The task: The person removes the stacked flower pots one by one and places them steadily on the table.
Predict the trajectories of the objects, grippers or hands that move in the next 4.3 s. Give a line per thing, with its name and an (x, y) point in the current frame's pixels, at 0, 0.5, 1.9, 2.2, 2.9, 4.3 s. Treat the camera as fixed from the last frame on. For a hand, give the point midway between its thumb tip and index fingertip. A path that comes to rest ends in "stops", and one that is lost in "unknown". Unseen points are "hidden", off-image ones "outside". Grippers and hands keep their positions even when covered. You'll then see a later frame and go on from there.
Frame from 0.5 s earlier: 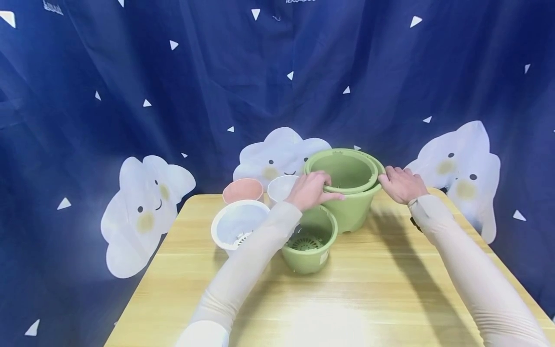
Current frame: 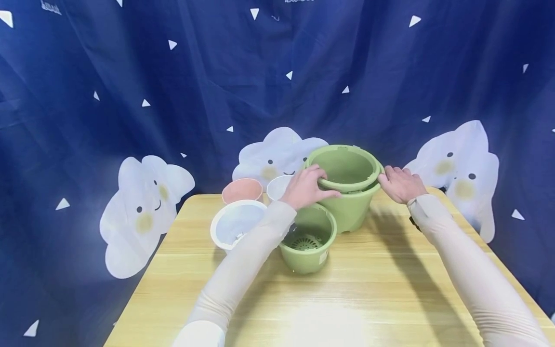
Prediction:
medium green plastic flower pot: (343, 176) (343, 173) (342, 169) (342, 166) (341, 159) (339, 143)
left hand: (332, 188) (329, 183) (328, 181) (328, 178) (328, 172) (323, 159)

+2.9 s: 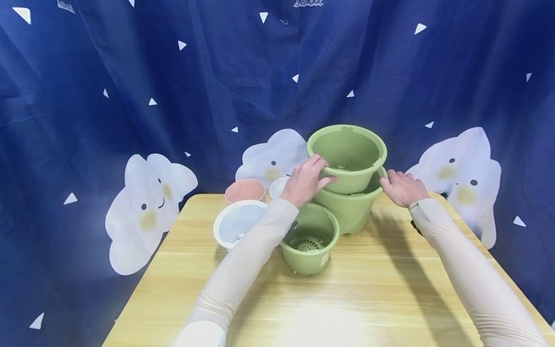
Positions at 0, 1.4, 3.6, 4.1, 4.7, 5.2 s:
medium green plastic flower pot: (346, 161) (345, 146) (384, 184) (389, 200) (387, 230) (385, 244)
left hand: (332, 174) (328, 160) (350, 207) (350, 223) (351, 246) (352, 258)

